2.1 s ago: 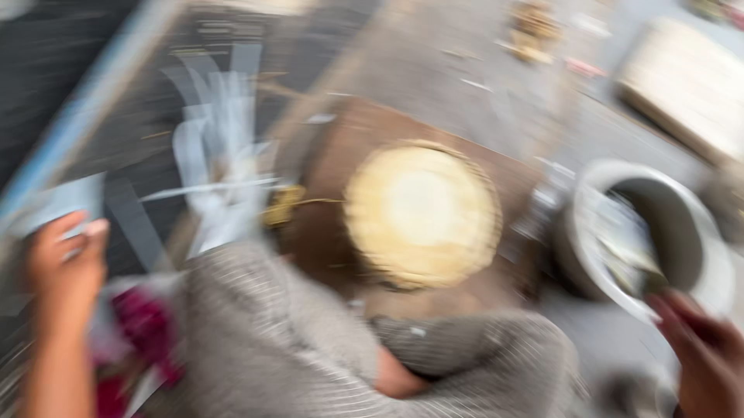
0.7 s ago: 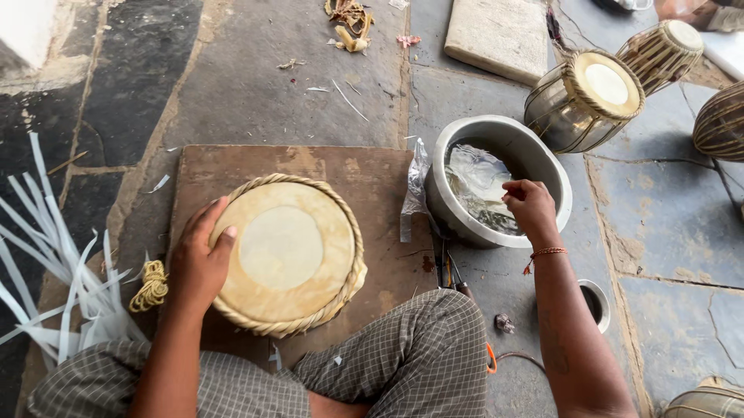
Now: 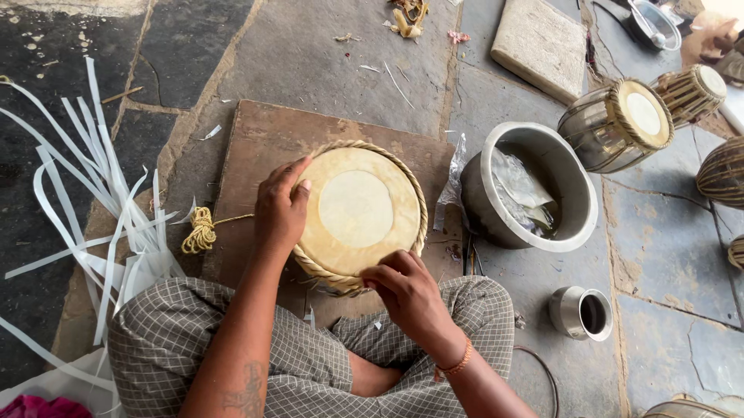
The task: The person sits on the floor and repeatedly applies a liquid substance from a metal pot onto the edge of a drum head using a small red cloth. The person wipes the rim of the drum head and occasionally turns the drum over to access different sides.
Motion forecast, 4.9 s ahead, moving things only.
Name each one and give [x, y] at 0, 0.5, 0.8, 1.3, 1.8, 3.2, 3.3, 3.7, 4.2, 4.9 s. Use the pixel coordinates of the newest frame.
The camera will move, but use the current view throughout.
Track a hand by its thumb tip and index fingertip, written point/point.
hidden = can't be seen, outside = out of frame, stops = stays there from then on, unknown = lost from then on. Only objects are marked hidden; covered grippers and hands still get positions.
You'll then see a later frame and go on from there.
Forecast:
tabla drum with braided rim: [355, 217] [357, 218] [355, 220] [356, 218] [350, 228] [374, 231] stops
small red cloth: [365, 282] [397, 260] [419, 203] [418, 195] [520, 210] [425, 190] [420, 188] [416, 180] [463, 187] [517, 196]
left hand: [308, 183]/[307, 158] [311, 182]/[309, 158] [312, 182]/[310, 158] [318, 177]/[316, 152] [322, 170]/[316, 154] [336, 179]/[331, 163] [334, 179]/[330, 162] [333, 176]/[330, 158] [343, 181]/[333, 151] [347, 177]/[342, 152]
right hand: [371, 283]/[364, 275] [406, 257]/[406, 251] [427, 195]/[431, 192] [421, 198]/[427, 196] [520, 210]/[514, 206] [426, 189]/[429, 183] [424, 189]/[425, 183] [417, 182]/[421, 177] [533, 202]/[529, 196] [525, 203]/[524, 192]

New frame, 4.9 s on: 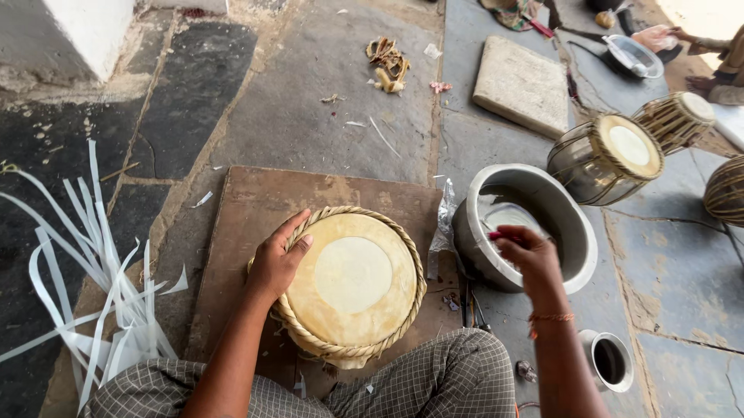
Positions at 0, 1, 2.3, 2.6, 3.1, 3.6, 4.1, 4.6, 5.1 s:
tabla drum with braided rim: [349, 282] [341, 275] [357, 274] [357, 276] [348, 287] [352, 278] [350, 275] [353, 256] [350, 254]
small red cloth: [494, 236] [357, 204] [484, 231] [414, 241] [469, 239] [510, 238] [503, 236] [410, 214] [358, 186]
left hand: [311, 236]/[306, 211] [309, 225]/[304, 201] [313, 222]/[310, 208] [314, 224]/[310, 208] [318, 228]/[318, 212] [323, 233]/[315, 206] [317, 244]/[297, 208] [305, 213]/[298, 194] [310, 208]/[305, 190]
right hand: [503, 242]/[501, 230] [356, 205]/[357, 200] [494, 232]/[489, 224] [413, 240]/[415, 232] [347, 215]/[346, 210] [513, 235]/[510, 230] [505, 236]/[502, 228] [409, 218]/[409, 208] [358, 188]/[356, 182]

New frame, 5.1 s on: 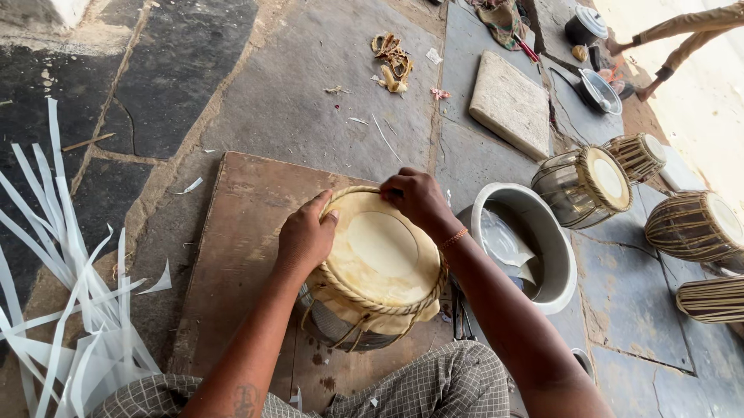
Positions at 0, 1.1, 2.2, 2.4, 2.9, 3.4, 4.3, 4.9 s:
tabla drum with braided rim: [372, 265] [387, 286] [377, 281] [379, 282] [386, 291] [380, 303] [377, 289] [446, 332]
small red cloth: [385, 194] hidden [378, 203] [400, 224] [456, 281] [424, 241] [494, 254] [526, 260]
left hand: [335, 213]/[327, 192] [332, 232]/[325, 208] [344, 216]/[341, 196] [343, 215]/[341, 195] [340, 225]/[340, 204] [322, 237]/[329, 218] [313, 231]/[308, 225] [451, 416]/[451, 392]
right hand: [385, 196]/[384, 190] [505, 275]/[500, 269] [378, 202]/[377, 198] [363, 202]/[362, 197] [453, 288]/[452, 277] [428, 242]/[426, 236] [494, 276]/[487, 274] [525, 263]/[521, 260]

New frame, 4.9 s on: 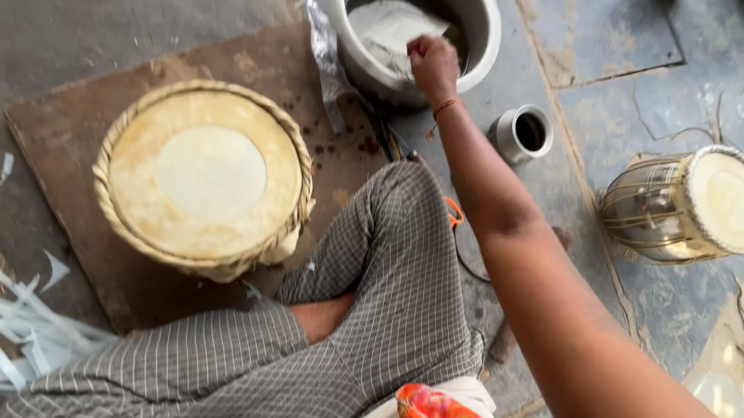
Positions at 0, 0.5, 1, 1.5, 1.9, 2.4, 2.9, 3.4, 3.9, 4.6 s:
tabla drum with braided rim: [205, 178] [205, 178] [205, 178] [213, 180] [215, 173] [214, 173] [210, 150] [228, 149] [226, 151] [224, 161]
small red cloth: [416, 49] [310, 117] [290, 105] [272, 84] [273, 93] [274, 102] [376, 81] [376, 50] [376, 22] [256, 76]
left hand: [322, 246]/[320, 226] [353, 273]/[349, 249] [345, 251]/[341, 223] [123, 142]/[112, 114] [123, 145]/[116, 115] [129, 139]/[120, 114] [118, 161]/[103, 145] [142, 138]/[137, 114] [149, 117]/[134, 96] [145, 127]/[136, 103]
right hand: [416, 53]/[411, 53] [311, 118]/[302, 109] [293, 110]/[283, 93] [269, 87]/[260, 81] [310, 150]/[300, 159] [281, 98]/[268, 90] [382, 84]/[370, 66] [405, 73]/[402, 78] [374, 25]/[366, 12] [264, 78]/[254, 73]

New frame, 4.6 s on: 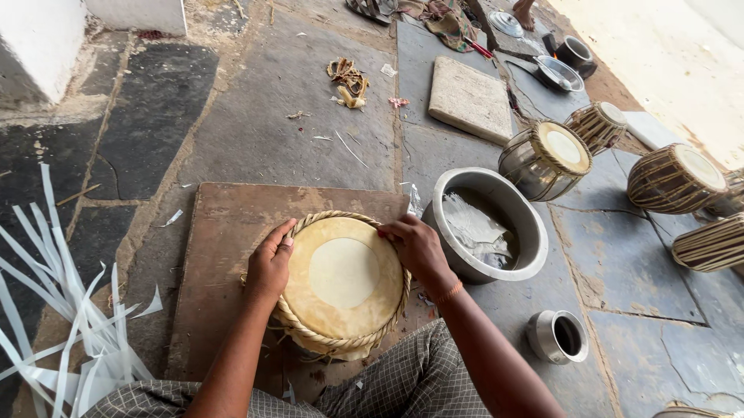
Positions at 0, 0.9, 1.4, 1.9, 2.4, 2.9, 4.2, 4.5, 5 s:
small red cloth: [382, 232] [380, 232] [379, 232] [405, 285] [403, 266] [402, 249] [489, 228] [415, 210] [345, 225]
right hand: [387, 235]/[382, 230] [403, 273]/[396, 270] [382, 233]/[375, 229] [415, 291]/[407, 285] [404, 291]/[395, 290] [403, 249]/[401, 243] [487, 226]/[481, 221] [418, 212]/[411, 205] [349, 225]/[343, 221]

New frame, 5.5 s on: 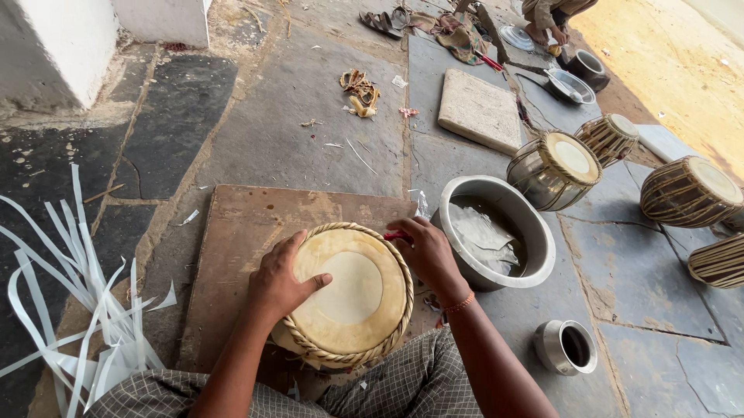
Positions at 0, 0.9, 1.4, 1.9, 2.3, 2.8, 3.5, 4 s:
tabla drum with braided rim: [345, 295] [335, 298] [340, 297] [325, 301] [344, 283] [342, 290] [342, 299] [341, 299]
small red cloth: [395, 236] [355, 228] [407, 313] [443, 275] [465, 253] [423, 244] [349, 228] hidden
left hand: [320, 270]/[298, 231] [303, 240]/[305, 227] [302, 240]/[304, 226] [289, 245]/[293, 232] [284, 251]/[284, 233] [303, 249]/[300, 235] [309, 248]/[306, 230] [301, 242]/[306, 229]
right hand: [396, 239]/[390, 227] [361, 228]/[352, 224] [414, 316]/[405, 308] [381, 250]/[386, 248] [467, 256]/[463, 252] [475, 256]/[476, 257] [349, 228]/[344, 221] [373, 244]/[375, 241]

